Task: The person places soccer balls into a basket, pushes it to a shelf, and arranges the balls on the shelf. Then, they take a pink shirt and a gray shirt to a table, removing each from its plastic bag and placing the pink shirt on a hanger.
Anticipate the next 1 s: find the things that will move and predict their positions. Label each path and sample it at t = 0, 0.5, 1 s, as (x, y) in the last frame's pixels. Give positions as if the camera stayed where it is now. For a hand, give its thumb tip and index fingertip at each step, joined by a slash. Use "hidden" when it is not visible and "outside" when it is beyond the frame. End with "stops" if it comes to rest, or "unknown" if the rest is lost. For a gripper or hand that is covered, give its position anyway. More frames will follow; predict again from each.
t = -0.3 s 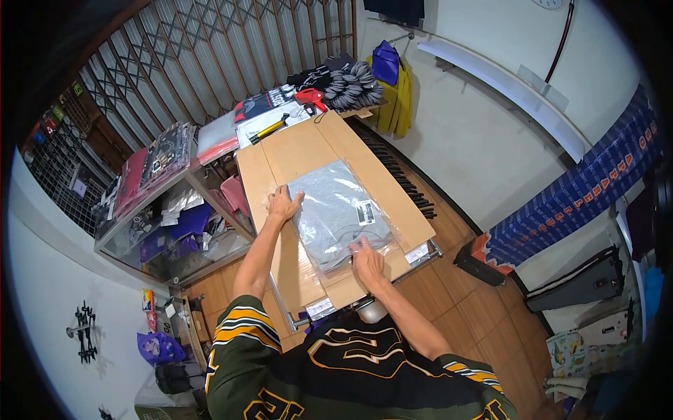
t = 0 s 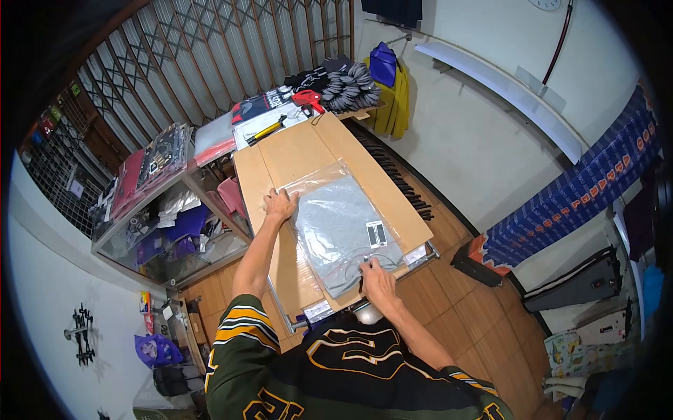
clear plastic bag: (336, 222) (334, 223) (325, 189)
left hand: (297, 196)/(281, 191) (282, 187)/(275, 187) (273, 117)/(273, 115)
right hand: (366, 277)/(363, 269) (350, 281)/(361, 259) (349, 283)/(361, 259)

